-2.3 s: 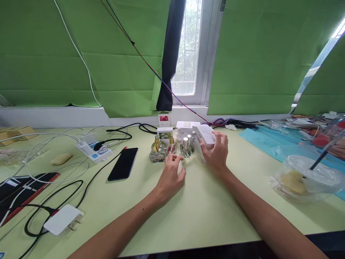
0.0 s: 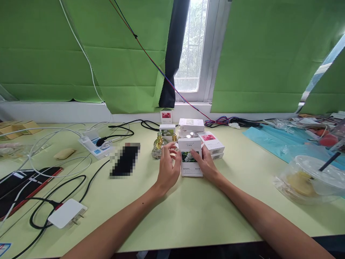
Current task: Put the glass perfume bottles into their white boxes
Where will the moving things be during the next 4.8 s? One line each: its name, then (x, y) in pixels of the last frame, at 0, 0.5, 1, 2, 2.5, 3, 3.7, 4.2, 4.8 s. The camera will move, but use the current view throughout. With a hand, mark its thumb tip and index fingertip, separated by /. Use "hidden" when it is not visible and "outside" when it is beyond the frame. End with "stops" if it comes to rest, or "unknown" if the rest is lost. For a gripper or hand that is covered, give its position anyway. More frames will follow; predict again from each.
white perfume box with green floral picture: (190, 157) (182, 158) (183, 163) (184, 168) (184, 170) (184, 170) (188, 160) stops
left hand: (179, 151)/(176, 145) (176, 148)/(173, 144) (176, 149)/(173, 145) (180, 154)/(178, 149) (180, 155)/(179, 145) (181, 156)/(183, 152) (182, 160)/(193, 152) (192, 163)/(193, 152) (193, 163)/(190, 156)
right hand: (191, 150)/(189, 144) (185, 160)/(181, 152) (198, 150)/(190, 166) (192, 149)/(192, 162) (188, 154)/(190, 164) (188, 153)/(191, 163) (193, 149)/(193, 157) (194, 149)/(194, 158) (190, 152)/(190, 160)

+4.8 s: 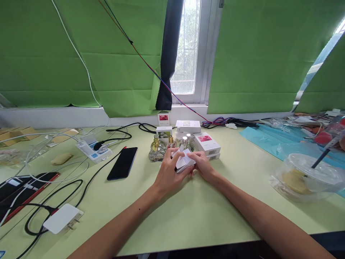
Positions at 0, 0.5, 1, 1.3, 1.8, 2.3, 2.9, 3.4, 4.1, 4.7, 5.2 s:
white perfume box with green floral picture: (182, 163) (180, 166) (176, 170) (177, 170) (176, 169) (175, 169) (175, 169) (175, 169) (174, 169) stops
round glass perfume bottle with silver cap: (185, 145) (185, 145) (185, 145) (185, 145) (183, 149) (187, 151) (189, 152) (190, 152) (189, 154) (187, 156) (186, 158)
left hand: (190, 165)/(186, 158) (190, 169)/(186, 166) (188, 176)/(186, 172) (188, 176)/(186, 171) (188, 175)/(185, 169) (187, 174)/(184, 170) (187, 171)/(184, 167) (187, 172)/(183, 169) (186, 171)/(182, 168) stops
right hand: (186, 154)/(186, 162) (189, 150)/(191, 161) (190, 153)/(182, 139) (188, 154)/(181, 140) (187, 153)/(181, 141) (189, 151)/(187, 146) (188, 154)/(186, 143) (188, 154)/(186, 144) (191, 152)/(191, 143) (191, 151)/(193, 143) (188, 153)/(191, 145)

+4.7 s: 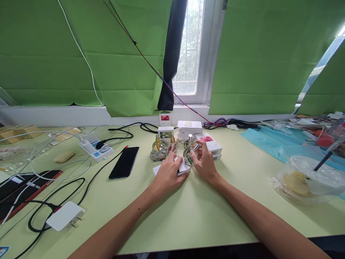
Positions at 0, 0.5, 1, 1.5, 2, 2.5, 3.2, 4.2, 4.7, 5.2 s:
left hand: (186, 172)/(184, 168) (187, 170)/(183, 166) (186, 170)/(183, 165) (186, 169)/(182, 165) (186, 169)/(182, 166) (186, 169)/(182, 164) (185, 169)/(182, 162) (187, 169)/(183, 161) (190, 168)/(184, 160) (191, 169)/(187, 158)
right hand: (192, 151)/(194, 143) (189, 153)/(192, 145) (189, 153)/(192, 146) (189, 153)/(192, 147) (187, 155)/(191, 148) stops

